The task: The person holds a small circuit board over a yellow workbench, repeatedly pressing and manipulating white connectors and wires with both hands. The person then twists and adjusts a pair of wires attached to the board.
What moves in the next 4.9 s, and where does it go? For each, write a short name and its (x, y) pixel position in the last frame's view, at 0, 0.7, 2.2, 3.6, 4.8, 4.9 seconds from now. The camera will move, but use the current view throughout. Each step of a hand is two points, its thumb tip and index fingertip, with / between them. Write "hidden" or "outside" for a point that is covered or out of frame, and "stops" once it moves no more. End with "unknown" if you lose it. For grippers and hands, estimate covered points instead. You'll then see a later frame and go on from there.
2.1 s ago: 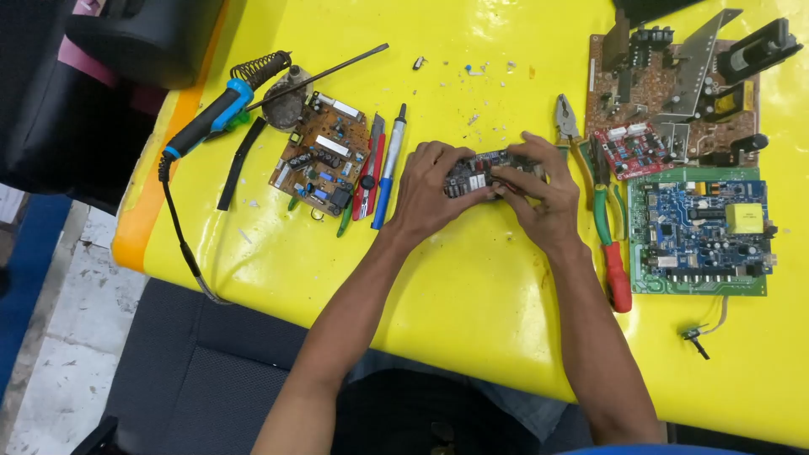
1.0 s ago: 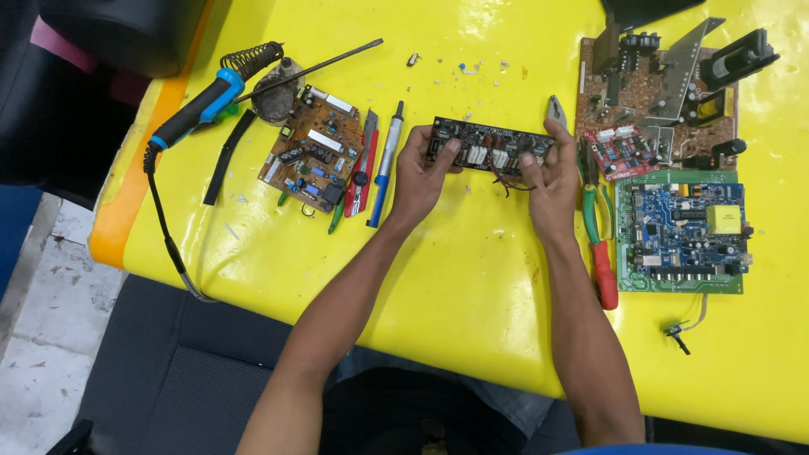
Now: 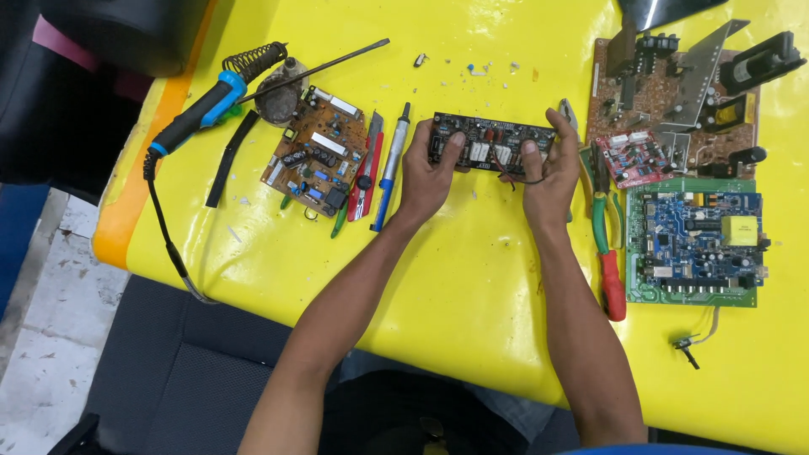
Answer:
left hand: (453, 136)/(452, 121) (459, 142)/(450, 132) (474, 142)/(457, 145) (473, 147)/(450, 122) (452, 143)/(450, 111) (453, 144)/(453, 113)
right hand: (533, 141)/(552, 108) (533, 152)/(553, 116) (526, 147)/(543, 129) (539, 146)/(543, 131) (546, 144)/(548, 124) (547, 145)/(549, 127)

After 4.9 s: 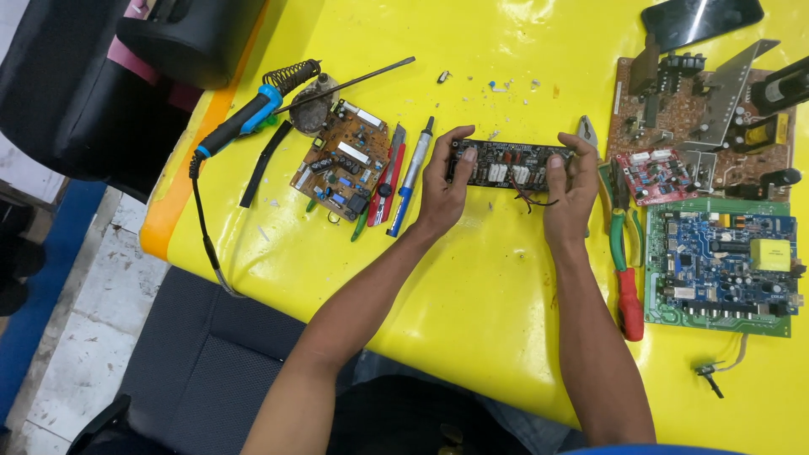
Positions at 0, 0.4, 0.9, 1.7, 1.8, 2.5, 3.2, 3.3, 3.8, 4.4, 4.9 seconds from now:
small black circuit board with white components and wires: (508, 166) (510, 167) (509, 167) (510, 167) (510, 167) (510, 169) (514, 150) (509, 152) stops
left hand: (469, 154)/(470, 125) (463, 153)/(472, 136) (463, 155)/(468, 135) (479, 160)/(466, 125) (472, 156)/(468, 132) (463, 154)/(463, 131) (471, 157)/(455, 128) (470, 154)/(458, 130) (477, 156)/(460, 126) (474, 164)/(454, 132) (483, 168)/(462, 137)
right hand: (564, 158)/(566, 140) (565, 159)/(567, 141) (562, 159)/(565, 142) (561, 156)/(562, 140) (561, 158)/(564, 142) (557, 158)/(560, 145) (553, 164)/(576, 128) (553, 164)/(578, 128) (554, 161)/(585, 126) (544, 168)/(577, 131) (533, 165)/(568, 129)

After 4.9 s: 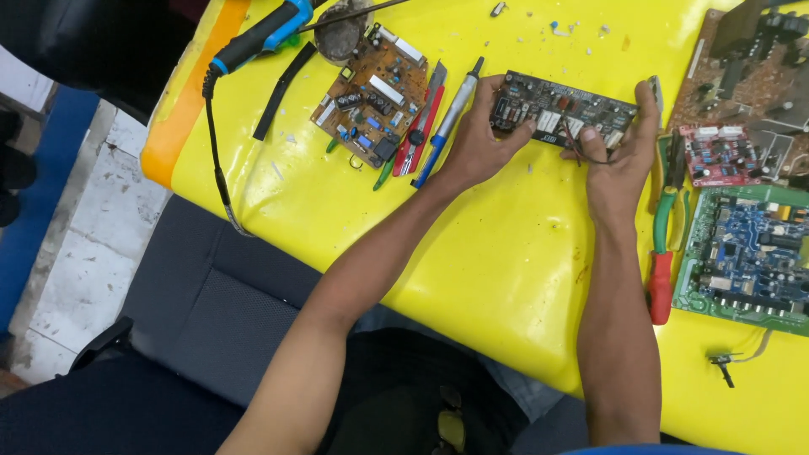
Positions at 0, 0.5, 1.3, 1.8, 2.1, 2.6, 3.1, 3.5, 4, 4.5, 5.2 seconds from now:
left hand: (534, 124)/(514, 85) (526, 117)/(512, 78) (535, 115)/(518, 74) (545, 112)/(523, 99) (546, 112)/(527, 96) (550, 122)/(508, 78) (549, 118)/(526, 75) (550, 109)/(527, 87) (553, 112)/(526, 91) (555, 114)/(527, 89) (543, 106)/(530, 88)
right hand: (590, 127)/(640, 89) (592, 123)/(642, 83) (593, 121)/(651, 86) (599, 119)/(631, 88) (602, 121)/(627, 100) (604, 112)/(622, 101) (607, 115)/(624, 104) (601, 112)/(622, 103) (600, 113)/(619, 103) (599, 113)/(621, 102) (621, 114)/(627, 94)

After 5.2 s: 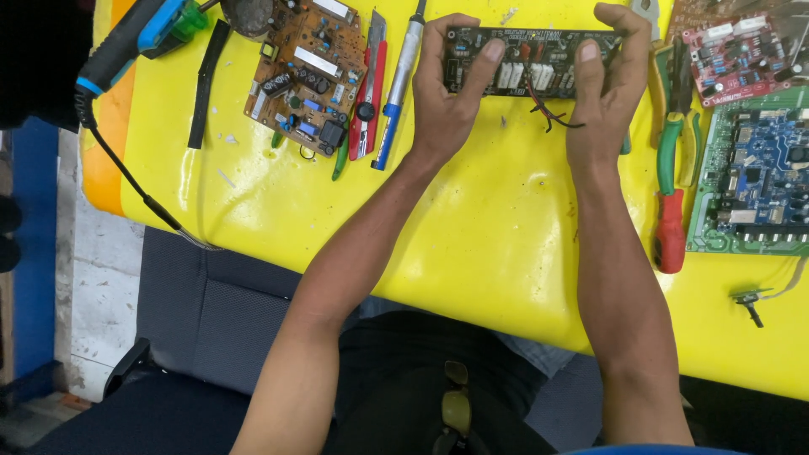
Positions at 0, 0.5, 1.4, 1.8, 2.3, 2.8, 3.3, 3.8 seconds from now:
left hand: (495, 53)/(478, 31) (497, 52)/(472, 30) (506, 56)/(471, 35) (509, 60)/(472, 33) (484, 52)/(473, 22) (488, 55)/(471, 19) (478, 46)/(472, 16) (498, 59)/(475, 20)
right hand: (594, 46)/(599, 15) (575, 47)/(594, 17) (574, 47)/(597, 14) (573, 46)/(598, 14) (606, 49)/(607, 6) (612, 50)/outside (606, 49)/(610, 0) (562, 53)/(600, 8)

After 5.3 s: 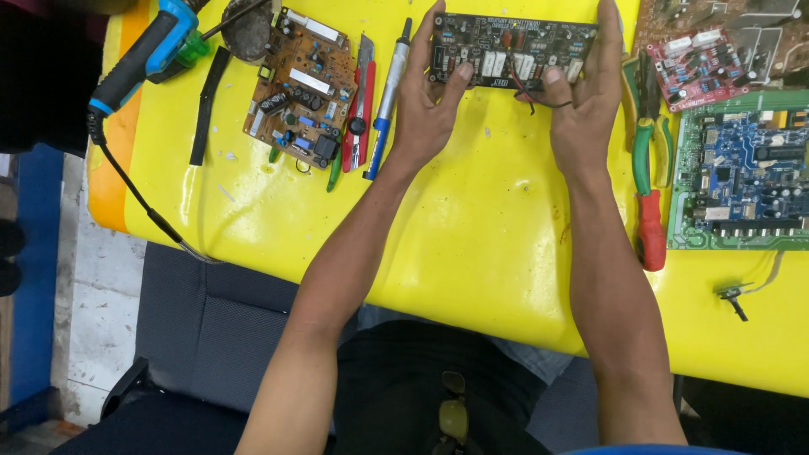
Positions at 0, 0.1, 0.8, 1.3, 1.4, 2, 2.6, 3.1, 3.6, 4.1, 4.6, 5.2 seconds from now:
left hand: (466, 65)/(436, 8) (466, 64)/(434, 8) (472, 69)/(436, 9) (460, 71)/(433, 10) (466, 68)/(434, 9) (452, 58)/(439, 11) (440, 54)/(437, 18) (448, 57)/(439, 16) (464, 66)/(438, 6) (459, 64)/(426, 7) (453, 62)/(428, 7) (469, 68)/(436, 16)
right hand: (553, 63)/(611, 9) (543, 66)/(608, 8) (555, 62)/(602, 6) (553, 65)/(606, 7) (552, 66)/(606, 8) (546, 69)/(599, 8) (557, 63)/(589, 13) (557, 64)/(596, 10) (559, 69)/(604, 5) (562, 68)/(595, 11) (579, 60)/(597, 10) (539, 70)/(585, 16)

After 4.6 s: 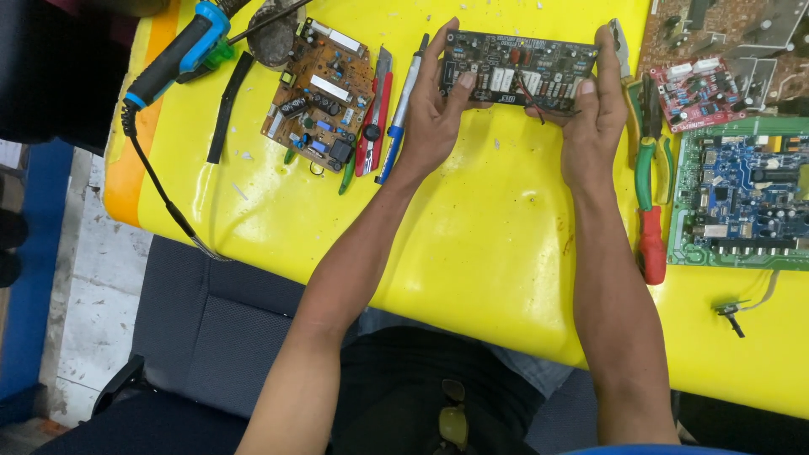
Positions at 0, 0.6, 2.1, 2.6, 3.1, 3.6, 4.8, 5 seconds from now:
small black circuit board with white components and wires: (518, 71) (516, 76) (516, 81) (518, 73) (524, 70) (522, 74) (515, 83) (515, 87)
left hand: (469, 76)/(448, 24) (484, 82)/(455, 33) (493, 88)/(451, 42) (482, 82)/(453, 36) (494, 88)/(461, 34) (486, 82)/(455, 33) (480, 80)/(454, 50) (474, 77)/(457, 59)
right hand: (588, 80)/(606, 34) (549, 87)/(595, 40) (553, 87)/(588, 41) (554, 86)/(609, 29) (559, 82)/(620, 24) (559, 83)/(614, 28) (574, 80)/(582, 50) (586, 77)/(579, 61)

